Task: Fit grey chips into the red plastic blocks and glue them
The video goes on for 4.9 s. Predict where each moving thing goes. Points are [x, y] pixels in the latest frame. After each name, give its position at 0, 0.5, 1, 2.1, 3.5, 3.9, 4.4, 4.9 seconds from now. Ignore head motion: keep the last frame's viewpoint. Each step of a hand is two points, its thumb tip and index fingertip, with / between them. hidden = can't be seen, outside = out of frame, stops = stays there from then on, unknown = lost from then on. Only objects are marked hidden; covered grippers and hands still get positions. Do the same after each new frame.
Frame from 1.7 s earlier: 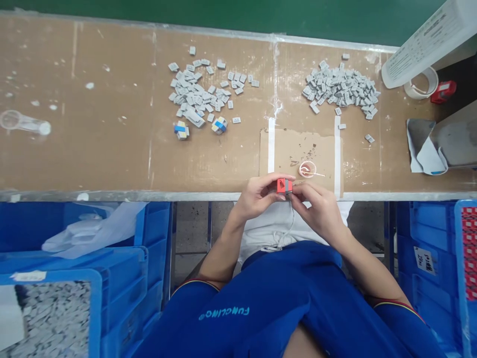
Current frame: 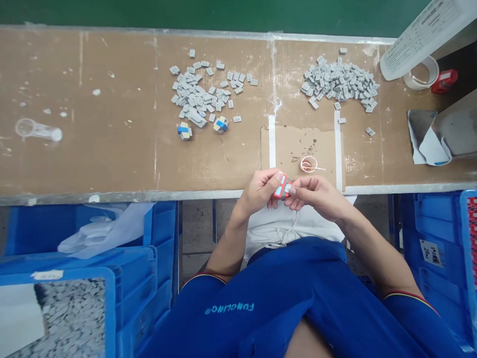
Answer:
red plastic block with grey stripe: [282, 188] [289, 185] [302, 184] [304, 193] [311, 226] [315, 226] [312, 211] [310, 206]
left hand: [285, 173]/[287, 187] [282, 192]/[284, 180] [292, 194]/[296, 187] [294, 201]/[296, 198] [299, 236]/[306, 234] [300, 234]/[311, 238] [300, 221]/[309, 220] [301, 212]/[301, 212]
right hand: [286, 189]/[288, 200] [286, 196]/[291, 174] [296, 197]/[299, 172] [297, 203]/[296, 181] [305, 240]/[301, 219] [307, 238]/[302, 215] [306, 224]/[300, 204] [305, 216]/[302, 196]

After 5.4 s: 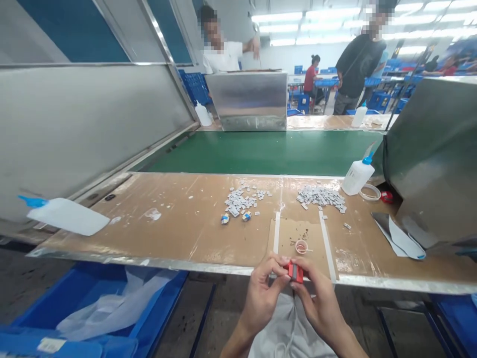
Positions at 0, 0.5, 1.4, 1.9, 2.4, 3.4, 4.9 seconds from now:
red plastic block with grey stripe: [295, 271] [303, 256] [302, 226] [303, 221] [301, 221] [291, 218] [293, 224]
left hand: [291, 273]/[288, 282] [297, 257]/[299, 262] [295, 230]/[295, 235] [297, 224]/[294, 230] [294, 223]/[292, 227] [295, 222]/[290, 213] [299, 214]/[297, 218]
right hand: [295, 282]/[291, 264] [302, 264]/[299, 247] [299, 234]/[300, 217] [296, 228]/[298, 214] [292, 230]/[298, 215] [300, 226]/[295, 225] [292, 229]/[300, 233]

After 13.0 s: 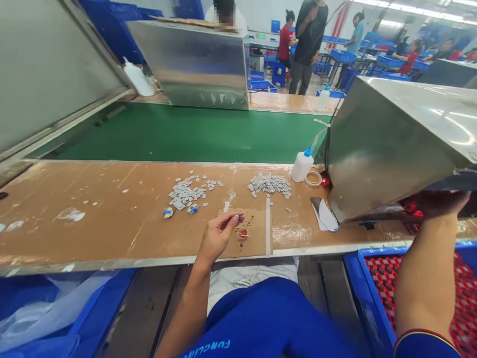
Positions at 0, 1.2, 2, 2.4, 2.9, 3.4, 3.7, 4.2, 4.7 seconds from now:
red plastic block with grey stripe: hidden hidden [229, 249] [225, 247] [227, 247] [229, 249] [229, 249] [226, 248] [216, 246]
bunch of red plastic blocks: hidden [224, 195] [239, 196] stops
thin white glue stick: [247, 236] [247, 236] [246, 236] [244, 231] [249, 232] [234, 242] [234, 242] [244, 237] [245, 236]
left hand: [240, 215]/[244, 215] [181, 230]/[193, 220] [233, 255]/[236, 240] [229, 253]/[230, 241] [231, 253]/[233, 242] [233, 254]/[234, 243] [233, 254]/[235, 243] [230, 254]/[232, 238] [216, 255]/[221, 234]

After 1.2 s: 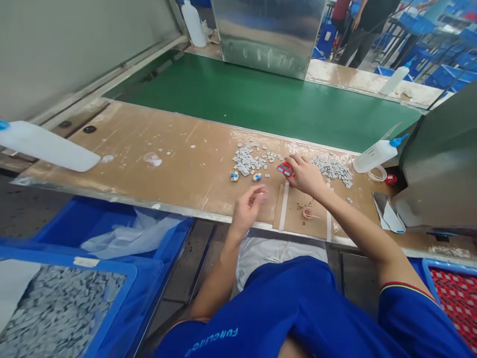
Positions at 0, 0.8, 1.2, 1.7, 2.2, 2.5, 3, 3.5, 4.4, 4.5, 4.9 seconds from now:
red plastic block with grey stripe: hidden [296, 222] [292, 219] [293, 220] [293, 221] [294, 222] [292, 220] [289, 217] [303, 229] [305, 229] [307, 227]
bunch of red plastic blocks: [285, 169] [300, 173] stops
small grey chip: hidden [332, 189] [332, 189] [332, 189] [332, 189] [332, 189] [332, 189] [330, 185] [316, 226] [316, 227] hidden
left hand: [265, 194]/[266, 187] [303, 229]/[300, 215] [298, 226]/[294, 215] [299, 226]/[296, 217] [300, 228]/[297, 217] [300, 228]/[298, 218] [298, 227]/[295, 212] [291, 225]/[291, 206] [309, 240]/[307, 217] [311, 241]/[309, 218] [312, 233]/[311, 218]
right hand: [286, 175]/[283, 164] [314, 217]/[311, 213] [315, 209]/[311, 210] [322, 209]/[323, 213] [308, 219]/[311, 220] [305, 220]/[307, 222] [315, 214]/[314, 209] [331, 188]/[326, 189] [314, 227]/[311, 225] [313, 228]/[312, 228] [318, 228]/[312, 233]

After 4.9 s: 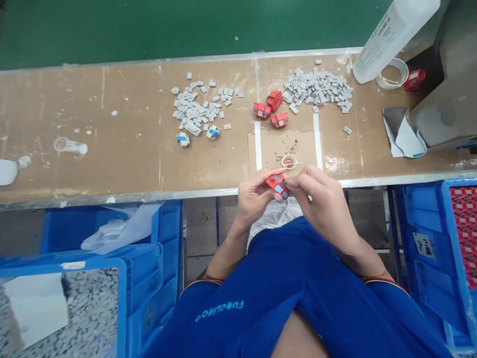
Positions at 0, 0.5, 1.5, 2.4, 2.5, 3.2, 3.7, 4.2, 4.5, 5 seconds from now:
red plastic block with grey stripe: [278, 185] [281, 186] [278, 190] [283, 194] [282, 192] [272, 189] [269, 195] [269, 190] [267, 190] [263, 183]
left hand: [287, 190]/[285, 171] [286, 201]/[286, 172] [287, 207]/[277, 178] [289, 208]/[290, 182] [288, 207]/[290, 182] [279, 208]/[279, 178] [273, 206]/[278, 184] [273, 201]/[277, 180] [271, 205]/[275, 179] [266, 199]/[269, 171]
right hand: [292, 183]/[285, 193] [295, 191]/[286, 189] [293, 194]/[285, 194] [295, 198]/[288, 199] [293, 197]/[288, 199] [285, 196]/[279, 197] [281, 197]/[275, 202] [280, 195]/[274, 198] [279, 194]/[270, 197] [275, 189]/[270, 191]

